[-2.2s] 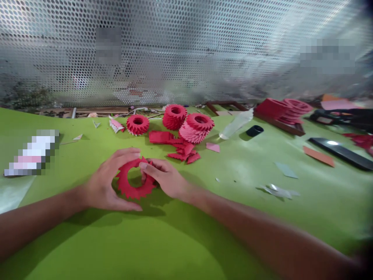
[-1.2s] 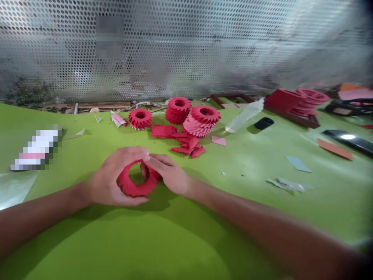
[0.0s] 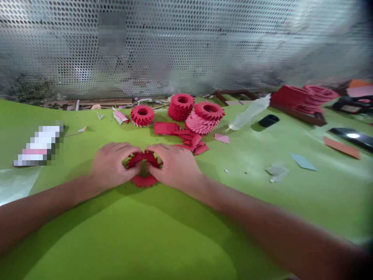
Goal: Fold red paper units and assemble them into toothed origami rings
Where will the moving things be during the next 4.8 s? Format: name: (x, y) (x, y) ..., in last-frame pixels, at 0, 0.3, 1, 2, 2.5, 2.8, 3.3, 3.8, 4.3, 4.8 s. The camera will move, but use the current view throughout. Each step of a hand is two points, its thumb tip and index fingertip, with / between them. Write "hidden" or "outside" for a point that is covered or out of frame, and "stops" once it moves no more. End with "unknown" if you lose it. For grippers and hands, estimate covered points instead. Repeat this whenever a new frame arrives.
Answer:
red toothed paper ring: (144, 169) (144, 172) (144, 170) (146, 162) (146, 160) (138, 163) (133, 153) (124, 136) (120, 136) (120, 136)
red toothed paper strip: hidden hidden hidden hidden hidden hidden hidden hidden (181, 147) (149, 179)
left hand: (140, 161)/(139, 155) (139, 163)/(140, 157) (140, 161)/(141, 155) (147, 186)/(147, 141) (146, 185)/(147, 142) (146, 184)/(146, 142) (142, 167)/(137, 136) (135, 155)/(136, 135) (136, 158)/(137, 139) (137, 158)/(138, 140)
right hand: (148, 163)/(146, 153) (149, 165)/(145, 156) (148, 162)/(149, 156) (149, 155)/(151, 147) (150, 148)/(150, 146) (146, 155)/(144, 148) (188, 124)/(189, 125) (201, 142)/(189, 142) (185, 150)/(181, 146) (176, 139)/(173, 140)

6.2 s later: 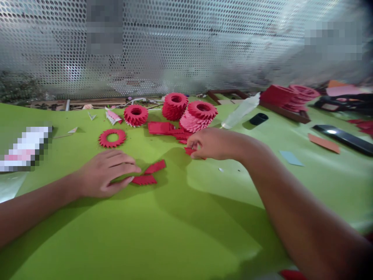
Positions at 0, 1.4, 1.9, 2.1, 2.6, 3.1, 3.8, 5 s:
red toothed paper strip: (145, 180) (137, 161) (126, 161) (125, 163) (126, 161) (125, 163) (136, 164) (138, 166)
folded red paper unit: (191, 149) (166, 150) (160, 154) (158, 156) (150, 158) (159, 156) (159, 166) (153, 171)
left hand: (131, 174)/(140, 172) (134, 163)/(142, 156) (140, 168)/(134, 157) (138, 169)/(135, 158) (139, 165)/(138, 159) (135, 162)/(138, 168) (134, 168)/(140, 167) (136, 172)/(142, 172)
right hand: (194, 154)/(189, 150) (156, 156)/(161, 161) (152, 158)/(151, 154) (150, 160)/(148, 154) (146, 158)/(143, 154) (145, 159)/(146, 158) (151, 167)/(149, 165) (150, 170)/(148, 169)

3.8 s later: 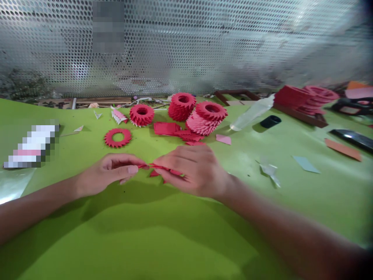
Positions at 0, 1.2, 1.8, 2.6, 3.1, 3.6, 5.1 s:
red toothed paper strip: (142, 166) (144, 168) (145, 173) (147, 170) (146, 167) (146, 167) (138, 180)
folded red paper unit: (166, 169) (159, 173) (161, 180) (160, 182) (159, 182) (158, 181) hidden
left hand: (140, 169)/(145, 169) (142, 173)/(147, 173) (143, 178)/(147, 180) (142, 172)/(146, 171) (141, 168)/(145, 168) (143, 168)/(145, 168) (140, 181)/(148, 174)
right hand: (158, 169)/(155, 167) (156, 173)/(154, 171) (153, 177)/(150, 174) (152, 172)/(151, 172) (152, 171)/(152, 171) (152, 171)/(151, 170) (145, 183)/(148, 187)

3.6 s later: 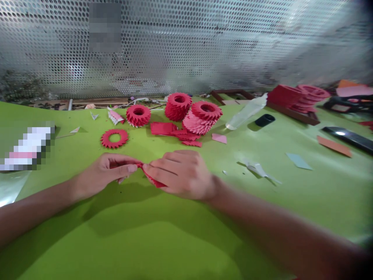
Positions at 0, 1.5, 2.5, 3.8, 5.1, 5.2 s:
red toothed paper strip: (142, 167) (135, 180) (141, 169) (121, 161) (120, 170) (120, 174)
folded red paper unit: hidden hidden hidden (168, 177) (159, 166) (160, 167)
left hand: (139, 168)/(142, 168) (137, 181)/(145, 173) (134, 170)/(135, 167) (126, 148)/(134, 162) (137, 156)/(142, 166) (138, 161)/(145, 166)
right hand: (148, 171)/(147, 170) (141, 182)/(145, 187) (146, 172)/(146, 168) (166, 181)/(159, 179) (156, 171)/(155, 167) (156, 170)/(156, 167)

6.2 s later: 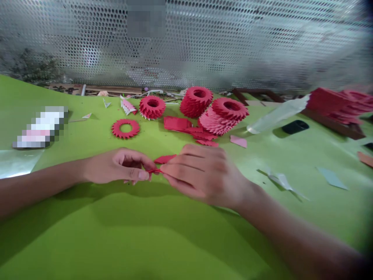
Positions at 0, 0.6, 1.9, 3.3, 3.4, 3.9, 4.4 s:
red toothed paper strip: (152, 171) (154, 171) (151, 159) (126, 177) (124, 175) (105, 178) (116, 178)
folded red paper unit: (164, 159) (164, 159) (164, 159) (164, 159) (164, 159) (160, 153) (168, 150)
left hand: (151, 180)/(154, 175) (152, 179)/(154, 175) (148, 165)/(153, 156) (150, 164)/(152, 155) (150, 164)/(152, 156) (150, 166)/(152, 160) (149, 172)/(155, 170)
right hand: (165, 174)/(163, 172) (164, 175)/(164, 174) (157, 164)/(164, 172) (156, 156)/(155, 158) (161, 152)/(158, 150) (165, 154)/(160, 153) (167, 152)/(162, 149)

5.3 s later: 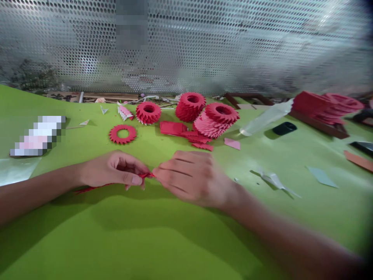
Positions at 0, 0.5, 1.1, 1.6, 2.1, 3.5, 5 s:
red toothed paper strip: (142, 176) (142, 176) (142, 175) (146, 172) (151, 138) (169, 177) (156, 163)
left hand: (142, 186)/(150, 178) (145, 185)/(152, 179) (149, 182)/(151, 180) (144, 177)/(152, 167) (126, 129)/(131, 126) (142, 174)/(134, 169) (147, 165)/(137, 181)
right hand: (157, 175)/(159, 177) (158, 176)/(156, 177) (154, 178)/(149, 173) (151, 173)/(161, 184) (175, 139)/(180, 152) (153, 170)/(159, 178) (149, 167)/(159, 181)

